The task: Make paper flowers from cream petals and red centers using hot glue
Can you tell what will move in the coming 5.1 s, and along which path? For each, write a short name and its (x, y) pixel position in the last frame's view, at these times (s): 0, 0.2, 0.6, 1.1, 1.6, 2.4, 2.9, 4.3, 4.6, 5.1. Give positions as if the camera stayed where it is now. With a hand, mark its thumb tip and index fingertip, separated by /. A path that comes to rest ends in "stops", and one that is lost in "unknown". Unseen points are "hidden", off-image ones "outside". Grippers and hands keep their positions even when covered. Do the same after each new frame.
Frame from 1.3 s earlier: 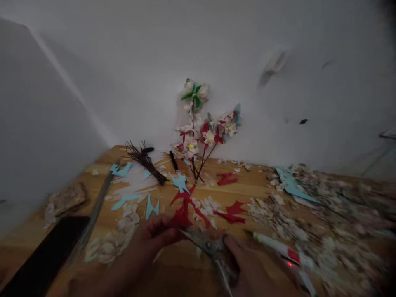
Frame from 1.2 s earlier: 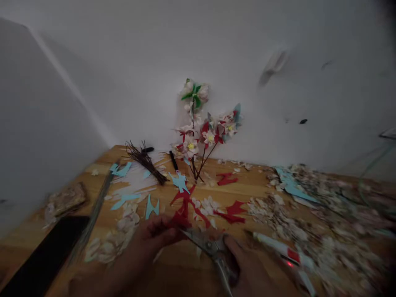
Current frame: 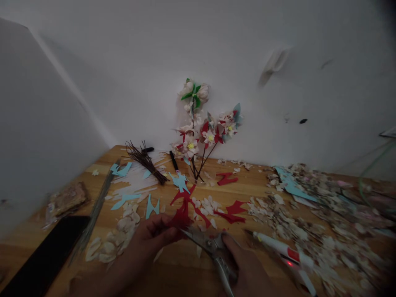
right hand: (226, 291)/(214, 246) (228, 290)/(217, 245) (225, 285)/(215, 236) (229, 290)/(214, 242) (225, 291)/(215, 239) (228, 290)/(217, 241) (226, 280)/(217, 238) (227, 289)/(216, 242) (227, 278)/(216, 239) (228, 281)/(217, 238)

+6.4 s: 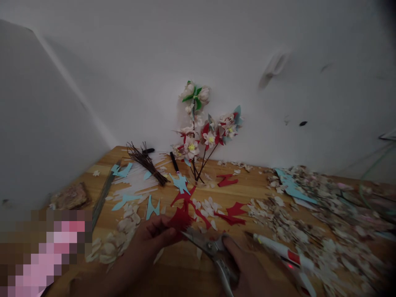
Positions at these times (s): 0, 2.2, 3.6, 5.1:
silver scissors: (210, 247) (208, 238) (202, 256) (196, 273)
folded red paper piece: (179, 222) (185, 209) (169, 228) (164, 251)
left hand: (181, 230)/(179, 230) outside/(28, 286) (167, 259)/(169, 250) (159, 283)/(162, 269)
right hand: (229, 290)/(216, 242) (209, 271)/(212, 239) outside/(205, 269) outside/(202, 263)

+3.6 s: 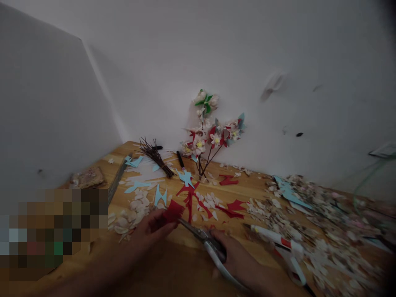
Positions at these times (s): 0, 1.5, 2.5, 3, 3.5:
silver scissors: (204, 236) (197, 250) (199, 253) stops
folded red paper piece: (174, 212) (169, 231) (170, 234) stops
left hand: (178, 223)/(178, 220) (171, 240)/(172, 234) (173, 243)/(173, 241) stops
right hand: (209, 271)/(206, 247) (204, 284)/(203, 244) (208, 284)/(205, 263) unknown

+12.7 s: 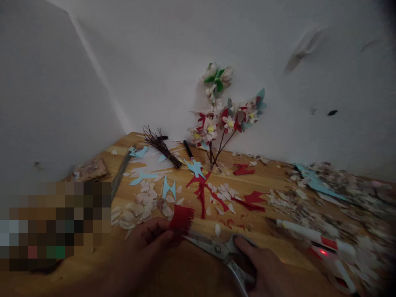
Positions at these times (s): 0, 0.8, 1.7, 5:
silver scissors: (218, 248) (220, 245) (240, 221) hidden
folded red paper piece: (181, 220) (178, 217) (211, 282) (210, 198)
left hand: (183, 231)/(178, 236) (179, 227)/(176, 230) outside/(199, 285) (228, 212)/(227, 197)
right hand: (236, 285)/(227, 263) (231, 279)/(223, 251) (217, 267)/(218, 251) unknown

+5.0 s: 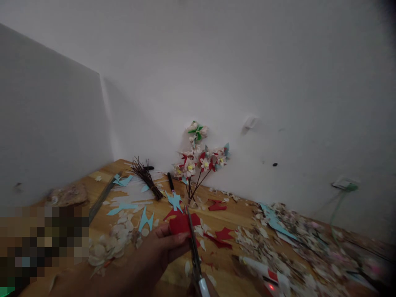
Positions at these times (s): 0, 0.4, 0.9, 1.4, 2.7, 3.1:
silver scissors: hidden hidden hidden (209, 243) (202, 260) (203, 259)
folded red paper piece: (181, 225) (182, 226) (182, 226) (177, 224) (161, 263) (174, 275)
left hand: (192, 235)/(194, 225) (195, 237)/(194, 225) (193, 236)/(191, 228) (186, 232)/(185, 231) (165, 265)/(163, 273) unknown

